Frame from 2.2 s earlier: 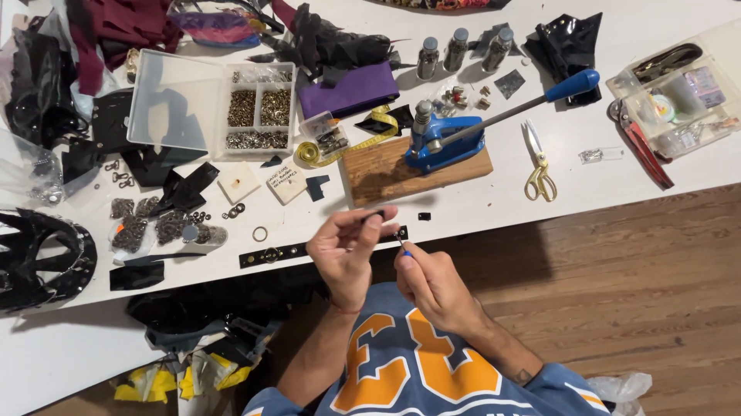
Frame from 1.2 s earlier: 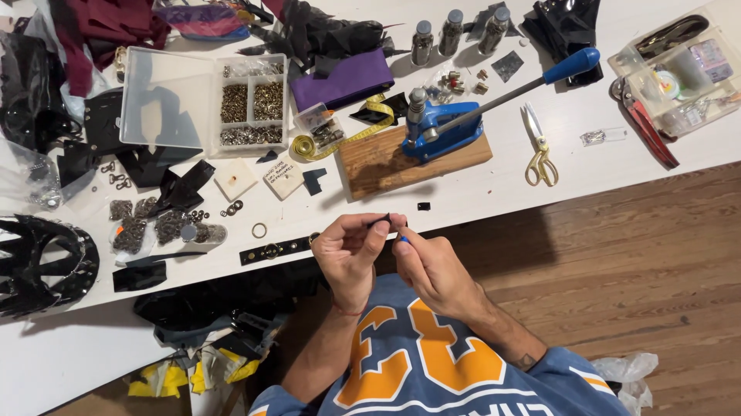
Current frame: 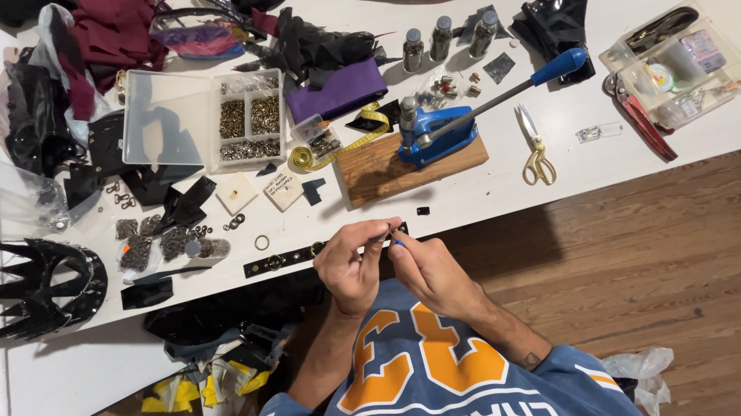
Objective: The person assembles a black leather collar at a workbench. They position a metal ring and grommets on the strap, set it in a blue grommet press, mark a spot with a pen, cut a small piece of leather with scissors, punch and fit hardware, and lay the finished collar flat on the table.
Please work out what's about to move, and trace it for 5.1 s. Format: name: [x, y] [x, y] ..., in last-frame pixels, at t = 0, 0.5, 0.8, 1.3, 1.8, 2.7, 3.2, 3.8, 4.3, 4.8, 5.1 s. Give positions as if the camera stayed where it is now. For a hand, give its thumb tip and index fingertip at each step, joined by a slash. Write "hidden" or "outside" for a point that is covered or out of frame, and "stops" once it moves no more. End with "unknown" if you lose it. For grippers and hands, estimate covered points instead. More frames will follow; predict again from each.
small black leather piece: [383, 232] [395, 249] [395, 250] [389, 243] [383, 233] [382, 233] [377, 231] [383, 235] [388, 239] [343, 223] [321, 234]
blue-handled seam ripper: [398, 242] [405, 260] [409, 259] [406, 249] [405, 242] [401, 241] [400, 243] [401, 240] [404, 242] [414, 243] [458, 195]
left hand: [383, 231]/[381, 222] [386, 249]/[392, 248] [392, 253]/[394, 252] [392, 249]/[389, 241] [389, 237]/[391, 230] [388, 238]/[394, 234] [379, 236]/[388, 233] [388, 240]/[392, 236] [395, 240]/[398, 236] [346, 225]/[351, 218] [325, 236]/[324, 230]
right hand: [394, 248]/[385, 248] [396, 266]/[397, 270] [395, 268]/[400, 273] [396, 259]/[385, 257] [396, 250]/[395, 237] [401, 250]/[396, 271] [398, 252]/[389, 263] [398, 250]/[395, 265] [400, 251]/[394, 265] [418, 242]/[418, 268] [450, 202]/[457, 199]

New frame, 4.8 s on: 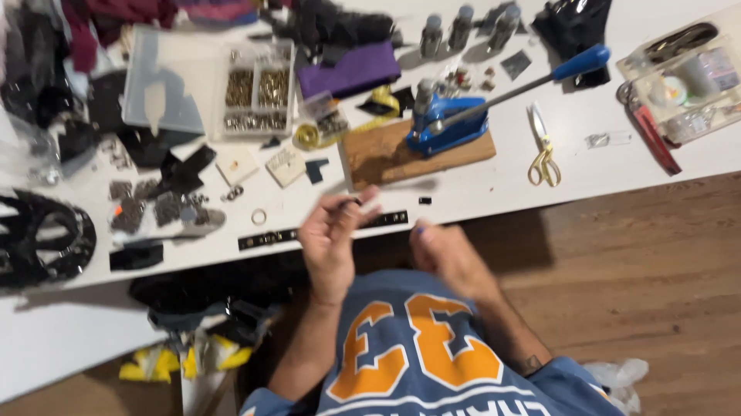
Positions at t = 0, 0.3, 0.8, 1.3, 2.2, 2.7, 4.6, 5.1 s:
small black leather piece: [353, 202] [324, 213] [324, 225] [339, 222] [356, 184] stops
blue-handled seam ripper: [418, 229] [459, 182] [433, 167] stops
left hand: [355, 205]/[360, 198] [329, 216]/[328, 210] [332, 228]/[335, 221] [343, 226]/[345, 223] [209, 225]/[206, 222] [217, 221]/[185, 212] [27, 343]/[20, 319] outside
right hand: [426, 227]/[424, 254] [457, 190]/[464, 187] [388, 212]/[392, 204] [353, 228]/[354, 228] [358, 191]/[362, 188] [318, 226]/[318, 220] unknown

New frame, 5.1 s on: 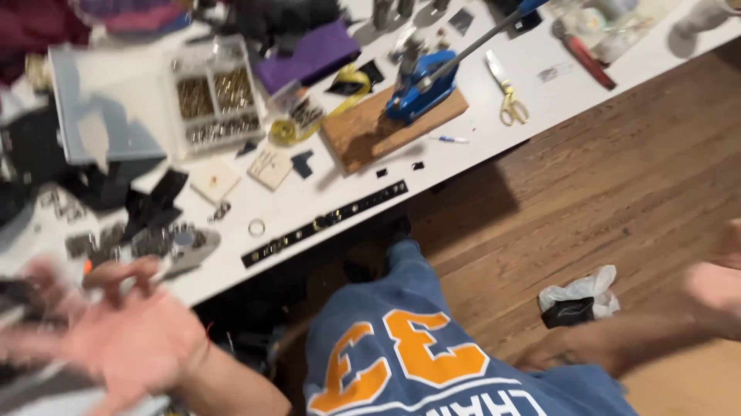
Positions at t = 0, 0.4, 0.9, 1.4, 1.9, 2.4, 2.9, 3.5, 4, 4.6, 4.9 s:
small black leather piece: [381, 172] [381, 172] [381, 172] [381, 172] [381, 172] [381, 172] [381, 172] [381, 172] [381, 172] [381, 172] [397, 198]
left hand: outside [142, 316]/[158, 304] [180, 294]/[143, 255] [206, 332]/[220, 306] [434, 313]/[429, 279] [397, 294]/[329, 233] [393, 285]/[327, 220] [411, 261]/[405, 245] [406, 265]/[399, 243] [405, 262]/[399, 246] [405, 262]/[400, 249]

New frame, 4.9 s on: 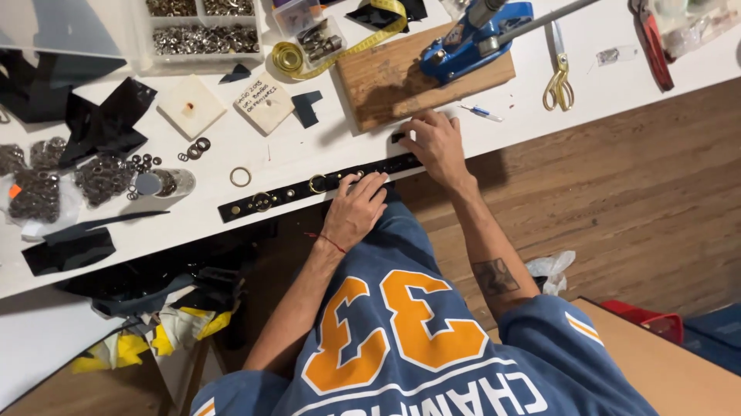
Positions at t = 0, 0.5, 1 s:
small black leather piece: [397, 138] [397, 165] [397, 193]
left hand: [385, 209]/[383, 193] [374, 200]/[370, 192] [287, 164]/[278, 157]
right hand: [403, 143]/[404, 132] [429, 165]/[428, 158] [422, 193]/[420, 180]

